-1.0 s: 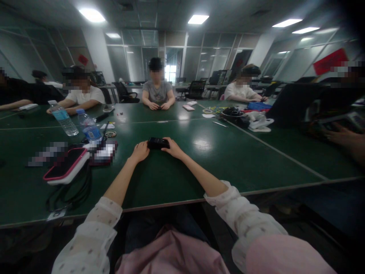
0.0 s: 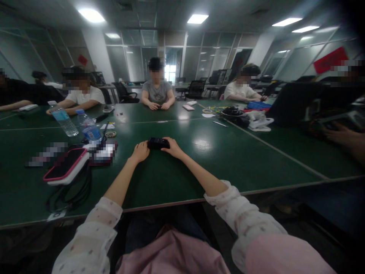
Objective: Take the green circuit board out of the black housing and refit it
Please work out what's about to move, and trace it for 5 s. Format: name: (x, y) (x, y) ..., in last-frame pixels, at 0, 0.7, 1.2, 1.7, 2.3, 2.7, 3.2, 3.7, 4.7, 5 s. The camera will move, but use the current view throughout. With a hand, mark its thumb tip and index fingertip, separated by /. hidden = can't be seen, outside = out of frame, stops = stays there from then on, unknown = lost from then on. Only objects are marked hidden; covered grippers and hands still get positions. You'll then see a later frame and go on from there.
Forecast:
black plastic housing: (158, 143) (159, 142) (160, 139) (173, 131) (173, 136) (173, 136) (173, 136) (173, 136) (172, 136) (171, 132)
right hand: (162, 149)/(162, 139) (163, 149)/(163, 139) (163, 145)/(164, 135) (174, 138)/(178, 130) (174, 141)/(180, 133) (174, 140)/(180, 132) (174, 140)/(180, 133) (175, 140)/(180, 133) (175, 142)/(178, 134) (174, 138)/(177, 130)

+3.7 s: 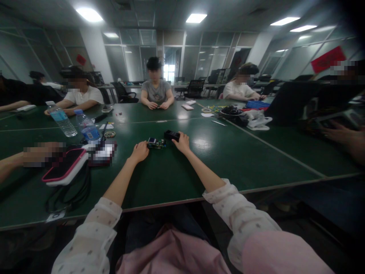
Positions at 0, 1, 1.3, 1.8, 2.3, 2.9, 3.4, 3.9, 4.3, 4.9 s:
black plastic housing: (172, 135) (171, 136) (170, 131) (158, 139) (158, 142) (158, 138) (159, 130) (160, 130) (161, 130) (172, 125)
left hand: (147, 148)/(148, 142) (147, 148)/(148, 143) (147, 148)/(149, 143) (147, 148)/(149, 143) (147, 148)/(148, 141) (147, 140)/(149, 139) (149, 132)/(151, 133) stops
right hand: (174, 140)/(179, 132) (174, 141)/(177, 134) (173, 137)/(176, 130) (162, 145)/(163, 135) (162, 148)/(162, 138) (162, 144)/(162, 134) (163, 135)/(163, 127) (164, 135)/(164, 126) (164, 134)/(165, 127) (172, 128)/(177, 124)

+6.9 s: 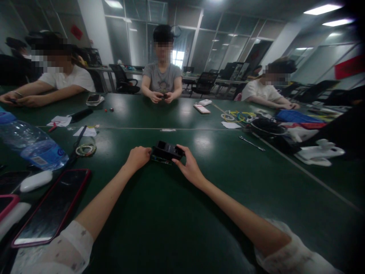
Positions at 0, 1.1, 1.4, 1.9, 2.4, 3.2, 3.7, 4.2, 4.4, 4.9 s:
black plastic housing: (168, 151) (166, 156) (166, 156) (166, 157) (166, 158) (164, 160) (165, 159) stops
right hand: (175, 160)/(177, 146) (172, 164)/(172, 150) (172, 164)/(172, 151) (172, 165)/(171, 151) (172, 165)/(170, 151) (170, 168)/(168, 153) (170, 167)/(169, 153) (170, 166)/(170, 152) stops

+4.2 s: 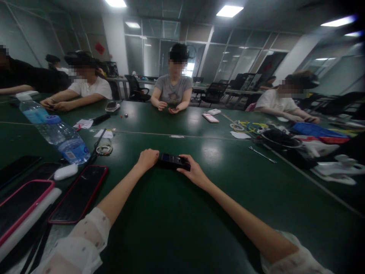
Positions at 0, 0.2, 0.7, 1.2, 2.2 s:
black plastic housing: (174, 161) (175, 161) (176, 161) (191, 151) (191, 152)
right hand: (179, 169)/(180, 156) (179, 168)/(180, 156) (180, 168)/(181, 155) (192, 158)/(199, 150) (191, 159)/(199, 151)

